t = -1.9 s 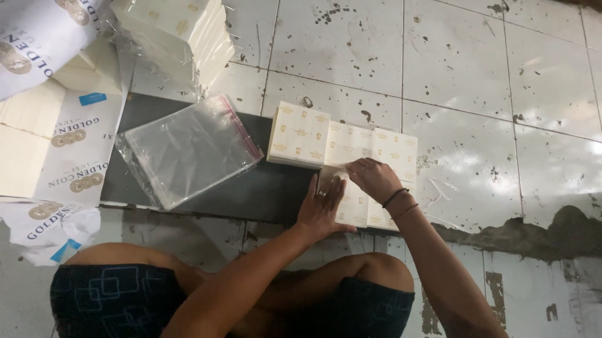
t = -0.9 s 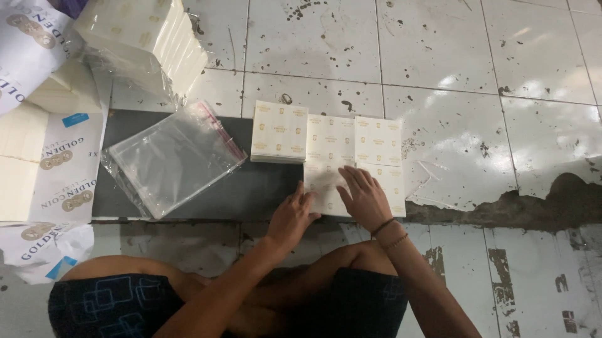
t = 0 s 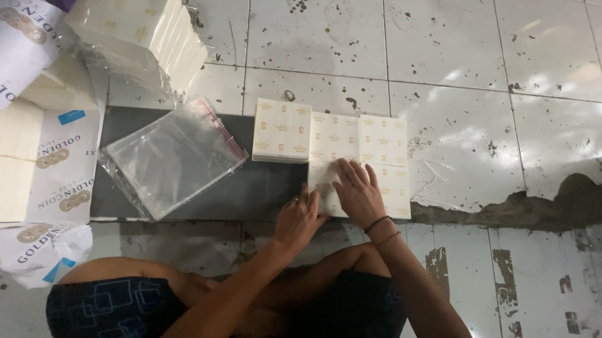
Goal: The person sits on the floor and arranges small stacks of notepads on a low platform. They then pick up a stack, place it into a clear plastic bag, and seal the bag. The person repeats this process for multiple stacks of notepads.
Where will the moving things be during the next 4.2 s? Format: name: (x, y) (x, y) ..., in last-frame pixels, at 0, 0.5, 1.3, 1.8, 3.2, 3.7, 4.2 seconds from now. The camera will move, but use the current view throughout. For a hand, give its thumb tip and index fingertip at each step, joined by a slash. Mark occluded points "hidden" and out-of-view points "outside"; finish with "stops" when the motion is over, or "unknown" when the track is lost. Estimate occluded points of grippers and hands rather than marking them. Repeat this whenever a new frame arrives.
stack of cream notepad sheets with gold logos: (282, 130) (282, 130) (282, 130) (285, 132) (264, 141) (275, 185) (275, 190)
left hand: (327, 216)/(315, 195) (333, 215)/(317, 192) (335, 220)/(316, 193) (269, 151)/(260, 147) (221, 133)/(243, 144) (261, 188)/(251, 181) (263, 193)/(253, 185)
right hand: (334, 183)/(336, 165) (332, 183)/(332, 165) (323, 173)/(332, 158) (306, 134)/(313, 134) (266, 149)/(282, 129) (286, 195)/(301, 180) (288, 203)/(304, 184)

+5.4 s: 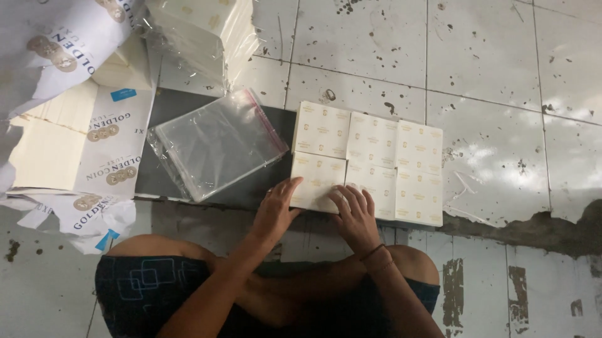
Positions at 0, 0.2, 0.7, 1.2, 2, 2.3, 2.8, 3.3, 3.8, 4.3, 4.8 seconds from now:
left hand: (301, 211)/(303, 176) (315, 216)/(314, 173) (330, 219)/(327, 170) (333, 217)/(330, 164) (335, 219)/(327, 164) (336, 218)/(324, 168) stops
right hand: (329, 215)/(330, 194) (320, 212)/(328, 187) (313, 104)/(314, 106) (316, 114)/(316, 109) (331, 181)/(323, 162) (331, 176)/(323, 152) (330, 173)/(324, 159) (313, 108)/(316, 109) (315, 110)/(317, 111) (323, 143)/(319, 130) (328, 156)/(325, 157)

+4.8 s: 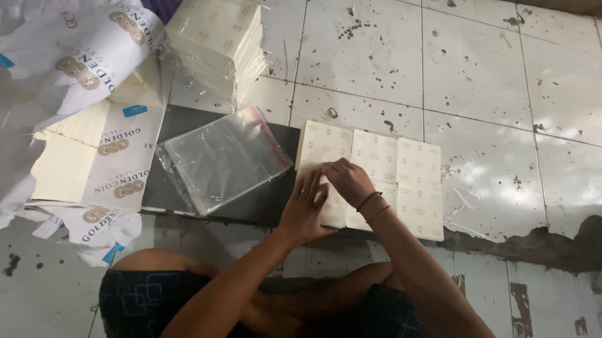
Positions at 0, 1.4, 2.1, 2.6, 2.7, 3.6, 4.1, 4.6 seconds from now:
left hand: (333, 232)/(328, 185) (317, 223)/(325, 203) (319, 221)/(324, 201) (316, 245)/(310, 221) (314, 240)/(307, 208) (344, 233)/(335, 185) (342, 233)/(329, 179) (341, 233)/(330, 180)
right hand: (329, 173)/(327, 173) (327, 170)/(331, 169) (330, 171)/(336, 174) (323, 234)/(328, 235) (321, 230)/(324, 227) (332, 151)/(330, 138) (326, 130)/(325, 128) (327, 133)/(328, 113)

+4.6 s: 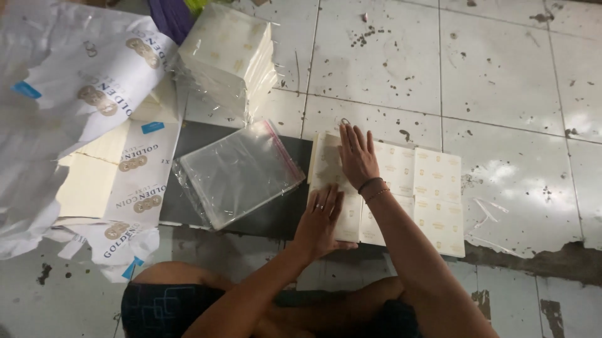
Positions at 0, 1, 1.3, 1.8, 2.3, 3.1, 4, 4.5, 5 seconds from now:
stack of cream notepad sheets with gold logos: (335, 214) (331, 214) (332, 215) (334, 216) (324, 219) (319, 216) (326, 211) (408, 213) (409, 218)
left hand: (355, 249)/(343, 194) (327, 196)/(309, 202) (340, 197)/(299, 195) (346, 225)/(316, 191) (315, 230)/(305, 195) (312, 234)/(303, 194) (307, 220)/(323, 202) (398, 224)/(377, 196) (400, 229)/(396, 198)
right hand: (340, 146)/(340, 126) (345, 229)/(346, 219) (346, 231)/(345, 222) (335, 237)/(352, 193) (331, 234)/(341, 205) (327, 224)/(339, 202) (327, 226)/(339, 207) (402, 228)/(419, 201) (404, 235)/(422, 207)

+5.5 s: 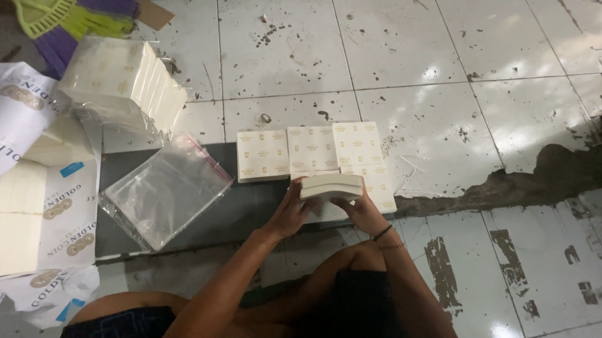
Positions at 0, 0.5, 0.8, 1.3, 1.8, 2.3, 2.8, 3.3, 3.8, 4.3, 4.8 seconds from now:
stack of cream notepad sheets with gold logos: (331, 188) (303, 204) (257, 221) (253, 227) (283, 238) (294, 251) (280, 251) (301, 243) (305, 252) (265, 225) (234, 209)
left hand: (317, 199)/(314, 177) (289, 204)/(274, 178) (235, 233)/(219, 203) (228, 255)/(208, 226) (264, 252)/(265, 225) (281, 256)/(281, 243) (266, 251)/(271, 239) (262, 246)/(239, 211) (268, 244)/(278, 233) (254, 242)/(246, 215) (234, 226)/(214, 199)
right hand: (336, 200)/(344, 173) (307, 216)/(310, 182) (262, 237)/(274, 207) (254, 254)/(263, 219) (289, 247)/(294, 224) (303, 254)/(294, 225) (307, 269)/(296, 256) (316, 235)/(316, 228) (322, 238)/(324, 220) (275, 239)/(279, 210) (244, 224)/(252, 189)

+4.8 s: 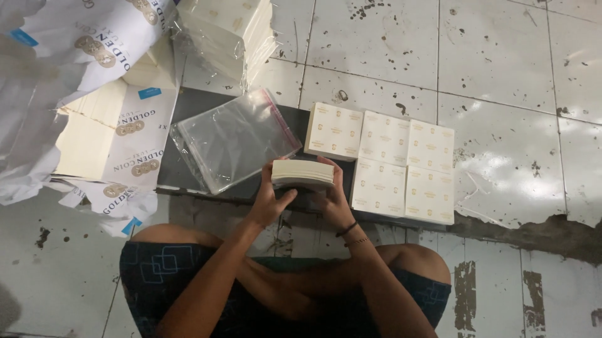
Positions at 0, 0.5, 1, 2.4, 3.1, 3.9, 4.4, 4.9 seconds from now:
stack of cream notepad sheets with gold logos: (302, 175) (303, 178) (304, 176) (304, 176) (305, 179) (301, 176) (301, 170) (394, 180)
left hand: (298, 191)/(284, 160) (293, 188)/(289, 166) (297, 189)/(288, 166) (303, 200)/(288, 168) (301, 188)/(287, 164) (303, 183)/(282, 159) (302, 179)/(284, 163) (387, 186)/(373, 162)
right hand: (309, 192)/(324, 161) (311, 191)/(326, 165) (328, 192)/(345, 164) (339, 193)/(334, 189) (331, 193)/(342, 154) (311, 185)/(325, 161) (304, 184)/(315, 161) (397, 192)/(415, 176)

